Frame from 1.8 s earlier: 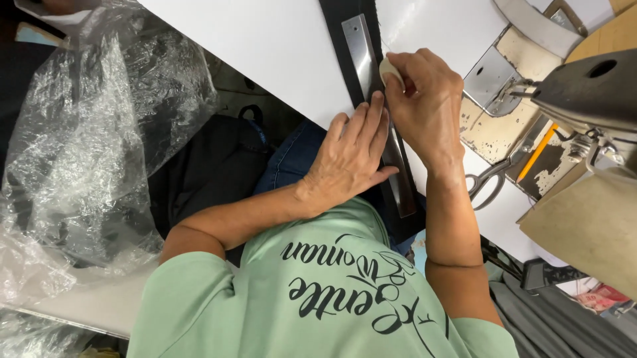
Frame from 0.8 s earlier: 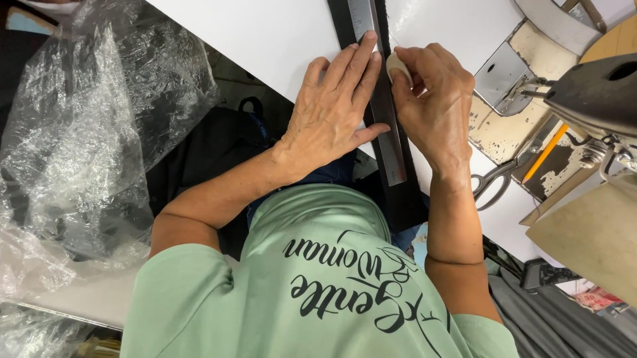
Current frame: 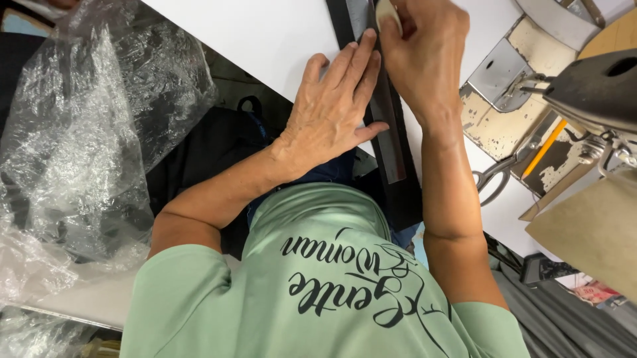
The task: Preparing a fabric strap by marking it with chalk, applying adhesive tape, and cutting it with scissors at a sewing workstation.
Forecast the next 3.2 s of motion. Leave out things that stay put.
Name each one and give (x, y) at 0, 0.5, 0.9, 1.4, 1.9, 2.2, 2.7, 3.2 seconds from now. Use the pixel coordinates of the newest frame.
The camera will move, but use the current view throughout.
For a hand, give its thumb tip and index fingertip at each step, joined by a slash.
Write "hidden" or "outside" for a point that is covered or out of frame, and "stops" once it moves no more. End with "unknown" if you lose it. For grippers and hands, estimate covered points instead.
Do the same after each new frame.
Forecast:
clear plastic ruler: (375, 83) (368, 61) (368, 62) (366, 61) (367, 59) (365, 50) (362, 44) (363, 43)
white tailor's chalk: (387, 15) (387, 5) (386, 3) outside outside outside outside hidden
left hand: (389, 123)/(373, 52) (380, 108)/(370, 29) (375, 107)/(368, 24) (375, 110)/(368, 26) (376, 109)/(367, 23) (372, 100)/(364, 14) (365, 94)/(363, 7) (367, 93)/(362, 5)
right hand: (396, 18)/(413, 38) (394, 8)/outside (390, 8)/outside outside outside outside outside outside

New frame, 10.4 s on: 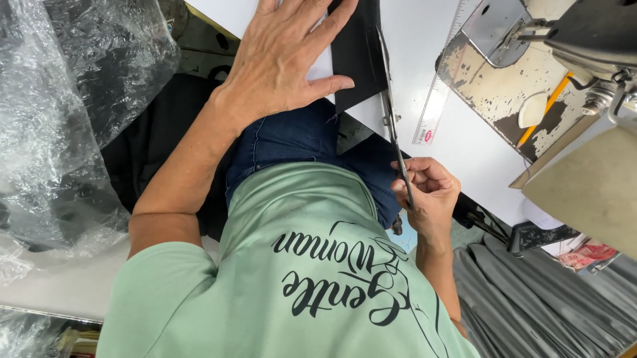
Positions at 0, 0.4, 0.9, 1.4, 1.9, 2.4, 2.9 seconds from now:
black-handled scissors: (390, 121) (390, 117) (391, 112) (390, 113) (387, 114) (384, 101) (385, 101)
black fabric strap: (357, 48) (358, 43) (359, 47) (359, 48) (355, 44) (359, 33) (359, 40)
right hand: (392, 180)/(399, 167) (396, 176)/(398, 162) (408, 171)/(402, 156) (397, 173)/(400, 160) (389, 172)/(394, 163) (393, 159)/(391, 148) (388, 159)/(391, 149)

